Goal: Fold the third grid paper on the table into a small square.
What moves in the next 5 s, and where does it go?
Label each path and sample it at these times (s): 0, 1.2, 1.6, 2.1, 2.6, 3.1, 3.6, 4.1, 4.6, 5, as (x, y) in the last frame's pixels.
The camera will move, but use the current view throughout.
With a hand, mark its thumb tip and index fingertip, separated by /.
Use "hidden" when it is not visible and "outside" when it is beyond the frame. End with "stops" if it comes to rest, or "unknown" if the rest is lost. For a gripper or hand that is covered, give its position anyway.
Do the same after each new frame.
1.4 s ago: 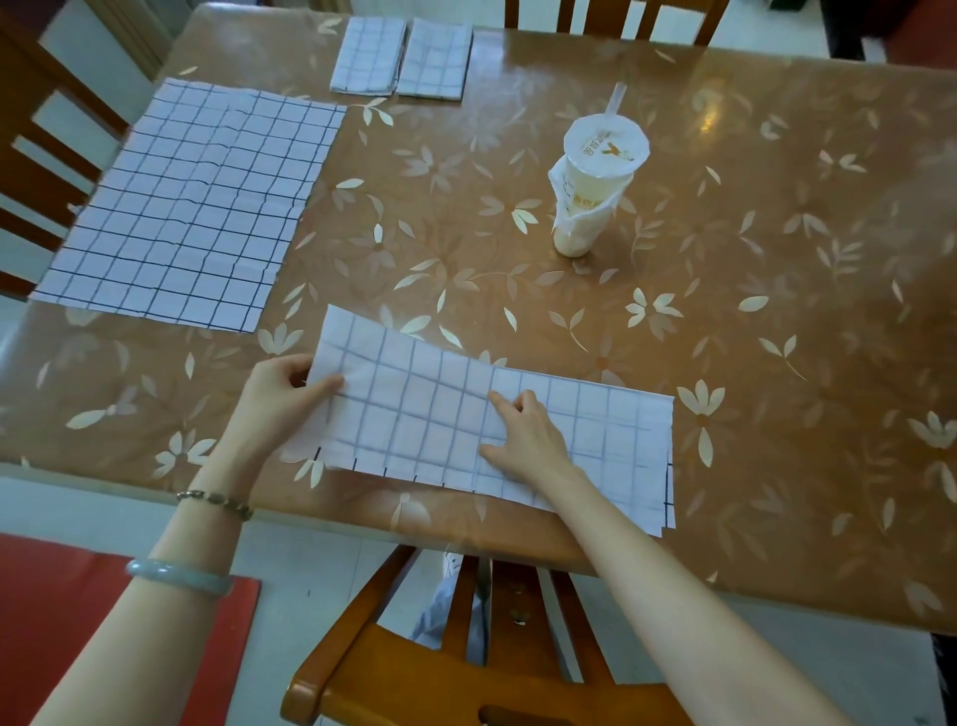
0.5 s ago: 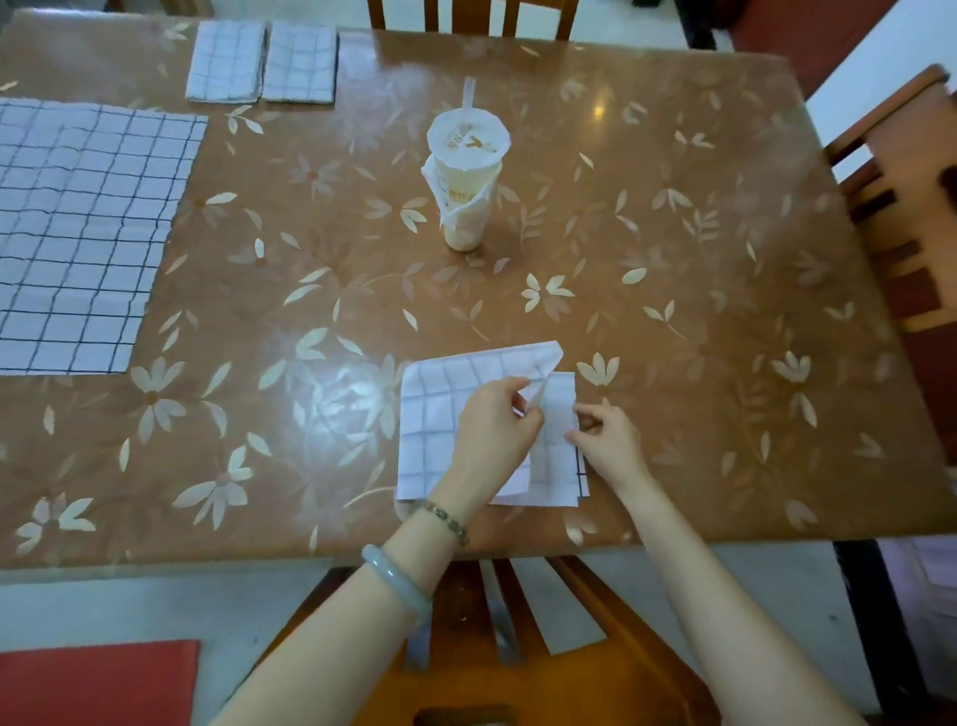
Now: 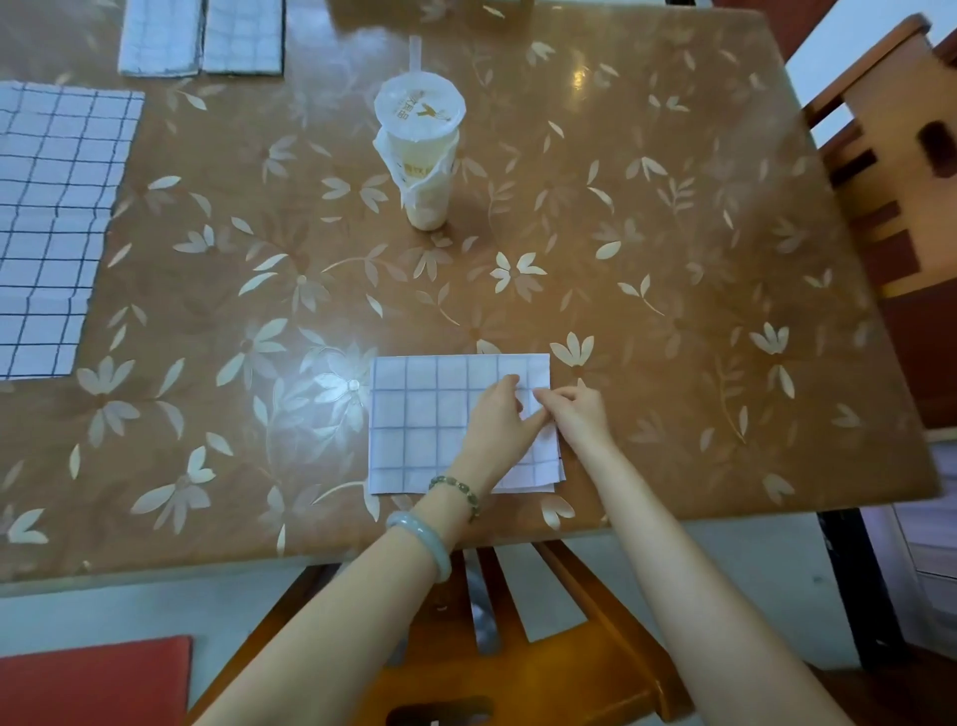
white grid paper: (464, 424) (464, 424) (462, 425) (461, 424) (463, 424) (452, 425) (398, 429) (403, 429) (444, 426) (445, 421)
left hand: (549, 404)/(521, 382) (421, 411)/(390, 365) (494, 411)/(459, 367) (396, 415)/(361, 373) (396, 422)/(366, 404) (381, 420)/(374, 415) (328, 421)/(318, 422) (336, 453)/(333, 411) (413, 445)/(410, 386) (474, 441)/(471, 402)
right hand: (537, 394)/(544, 421) (500, 388)/(519, 348) (521, 388)/(545, 352) (519, 389)/(543, 352) (471, 427)/(473, 383) (457, 430)/(461, 384) (399, 444)/(400, 385) (389, 466)/(397, 371) (492, 413)/(494, 369) (509, 408)/(486, 396)

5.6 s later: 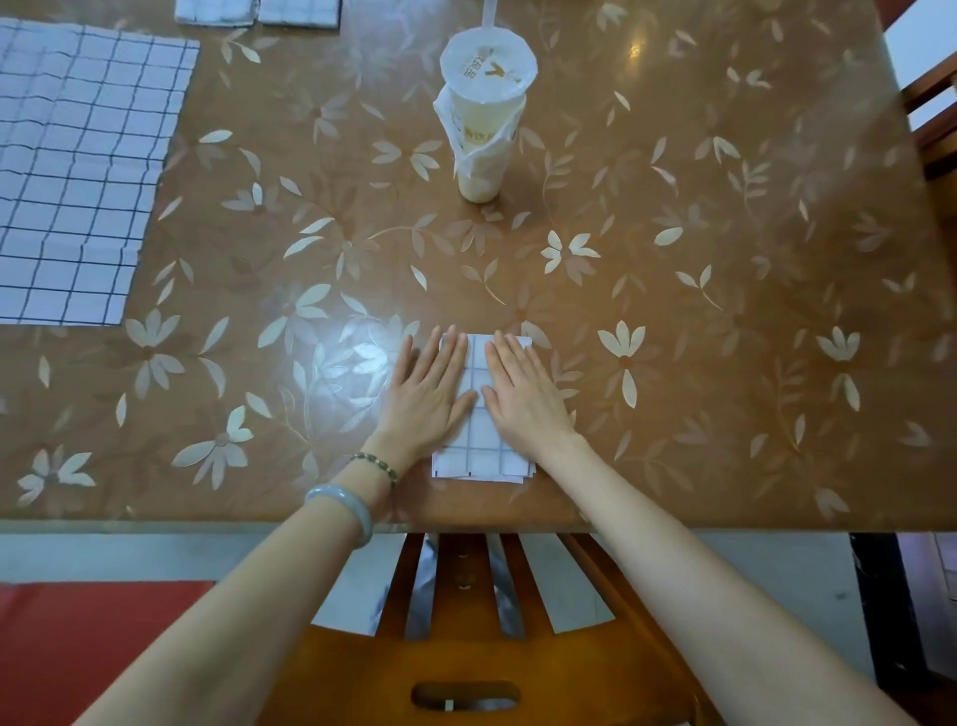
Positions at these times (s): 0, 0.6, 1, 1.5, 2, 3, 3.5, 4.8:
white grid paper: (481, 407) (484, 407) (482, 407) (483, 407) (486, 406) (493, 397) (569, 505) outside
left hand: (470, 390)/(454, 346) (455, 465)/(440, 407) (462, 396)/(449, 342) (448, 489)/(445, 422) (469, 405)/(452, 369) (440, 444)/(441, 414) (476, 493)/(485, 494) outside
right hand: (486, 381)/(493, 343) (485, 388)/(497, 340) (486, 389)/(505, 340) (486, 388)/(504, 338) (485, 387)/(501, 335) (547, 344)/(556, 344) (665, 524)/(675, 537) outside

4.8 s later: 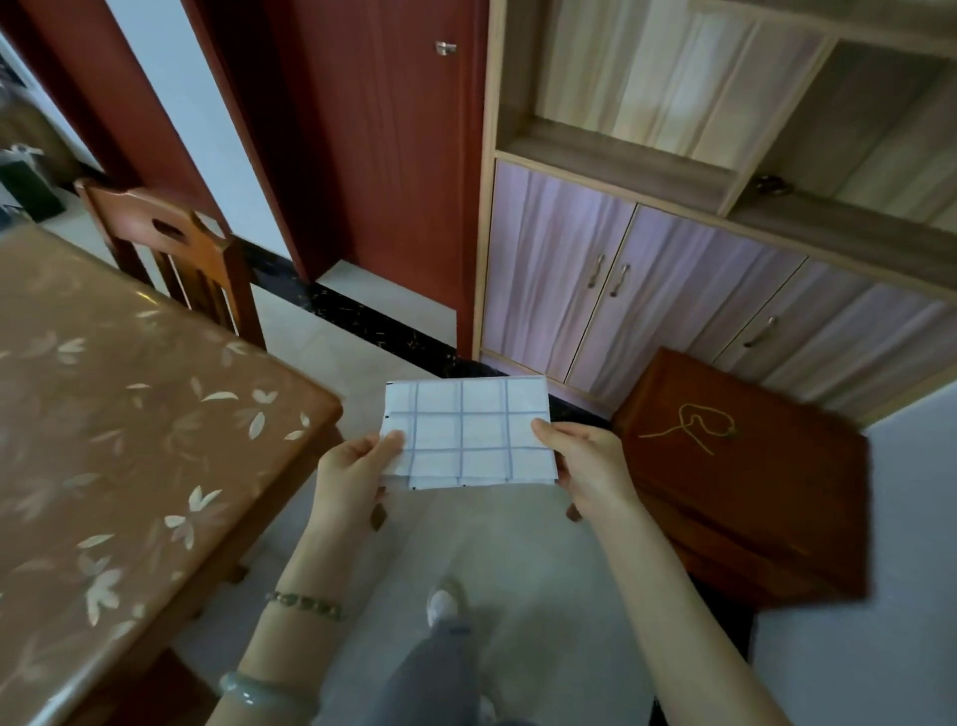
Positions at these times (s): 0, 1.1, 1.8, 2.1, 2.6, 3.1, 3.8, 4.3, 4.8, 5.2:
white grid paper: (468, 433) (329, 164) (226, 96) (152, 78) (41, 62) outside outside outside outside outside
left hand: (403, 430)/(408, 450) (295, 186)/(303, 194) (201, 110)/(214, 133) (128, 105)/(137, 109) (25, 92)/(30, 92) outside outside outside outside outside
right hand: (530, 428)/(530, 429) (363, 161)/(366, 161) (252, 101)/(255, 102) (180, 82)/(185, 85) (71, 68)/(77, 76) outside outside outside outside outside

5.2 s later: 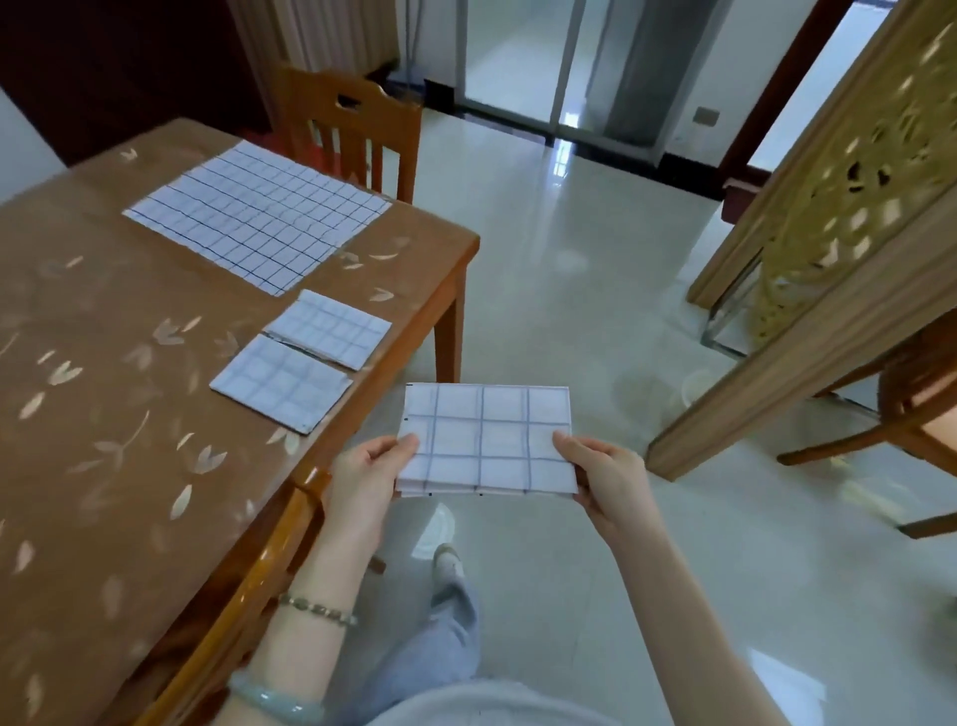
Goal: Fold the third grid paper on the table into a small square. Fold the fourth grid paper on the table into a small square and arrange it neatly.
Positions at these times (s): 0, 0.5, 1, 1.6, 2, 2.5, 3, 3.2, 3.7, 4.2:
white grid paper: (486, 439) (441, 291) (424, 235) (377, 242) (371, 276) (371, 279) (378, 291) (375, 289) (365, 282) (365, 282)
left hand: (419, 436)/(424, 443) (383, 294)/(391, 299) (379, 238)/(381, 247) (332, 229)/(332, 234) (338, 260)/(334, 263) (337, 262)/(325, 260) (369, 300)/(352, 289) (369, 296)/(351, 284) (438, 191)/(405, 174) (562, 129)/(518, 111)
right hand: (552, 438)/(548, 448) (491, 282)/(492, 291) (465, 221)/(466, 227) (416, 252)/(420, 252) (400, 294)/(408, 291) (402, 284)/(411, 285) (384, 302)/(405, 294) (383, 305)/(394, 281) (463, 184)/(458, 163) (593, 133)/(593, 101)

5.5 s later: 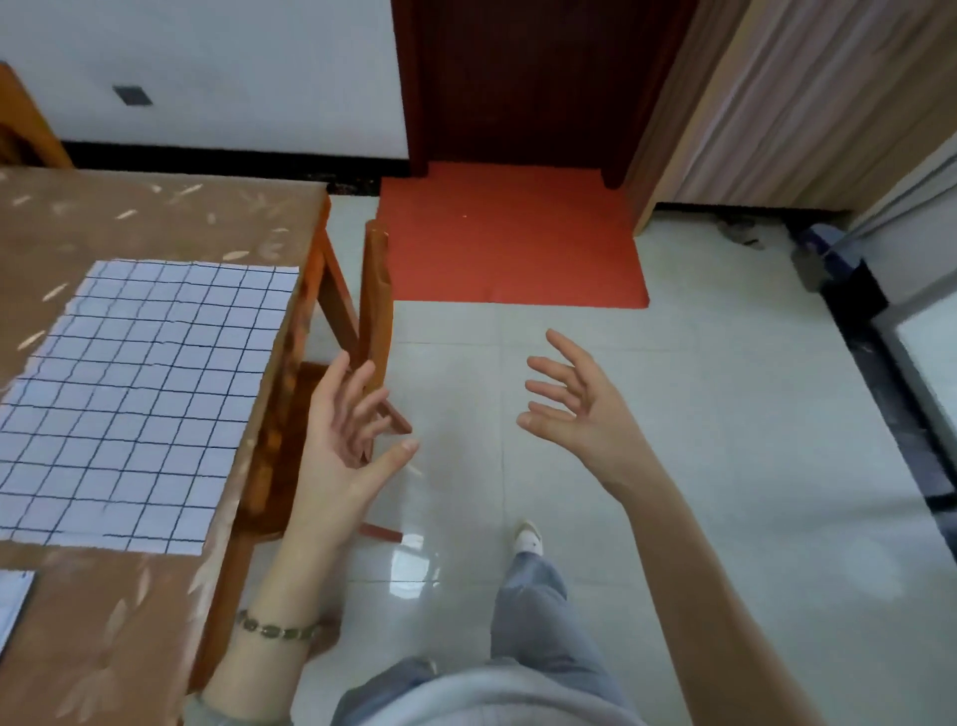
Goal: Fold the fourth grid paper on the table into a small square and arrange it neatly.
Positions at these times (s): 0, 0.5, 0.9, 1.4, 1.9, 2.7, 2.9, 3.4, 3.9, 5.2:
white grid paper: (135, 397) (135, 397) (135, 397) (135, 397) (135, 397) (135, 397) (135, 397) (135, 397) (87, 345) (150, 357)
left hand: (422, 441)/(355, 351) (442, 310)/(339, 271) (357, 270)/(250, 263) (246, 250)/(130, 266) (196, 275)/(98, 314) (9, 444)/outside (2, 484)/outside outside outside (133, 439)/(129, 468)
right hand: (518, 420)/(546, 337) (525, 264)/(515, 199) (418, 227)/(393, 166) (288, 203)/(240, 153) (214, 221)/(154, 193) (114, 262)/(95, 264) (116, 262)/(98, 269) (113, 270)/(102, 277) (53, 223)/(51, 228) (232, 246)/(209, 258)

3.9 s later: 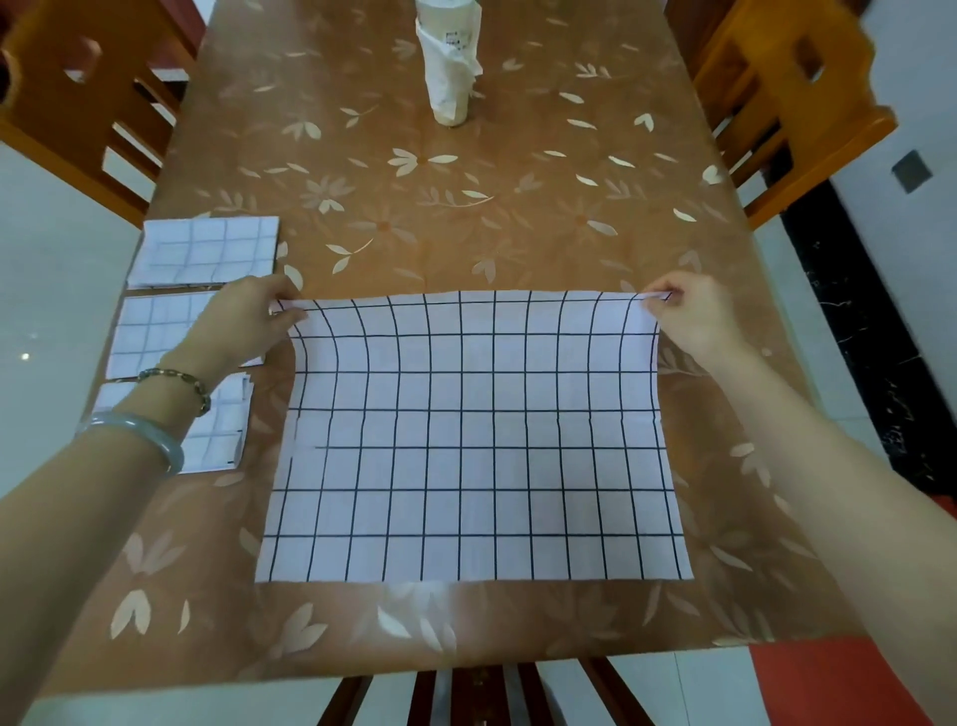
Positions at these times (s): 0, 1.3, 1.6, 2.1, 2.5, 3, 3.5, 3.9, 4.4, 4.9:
white grid paper: (476, 430) (474, 504) (470, 500) stops
left hand: (303, 310)/(292, 301) (329, 575)/(320, 545) (448, 488)/(442, 444) (422, 466)/(398, 421) (356, 461)/(313, 420) (404, 487)/(376, 440) (330, 487)/(270, 456) (331, 499)/(268, 488) (324, 509)/(287, 516) (298, 503)/(282, 510)
right hand: (651, 299)/(644, 298) (697, 532)/(663, 499) (495, 475)/(492, 426) (532, 459)/(542, 420) (604, 444)/(625, 406) (513, 475)/(527, 428) (573, 460)/(581, 417) (471, 501)/(472, 447) (468, 507)/(470, 439) (466, 508)/(471, 437)

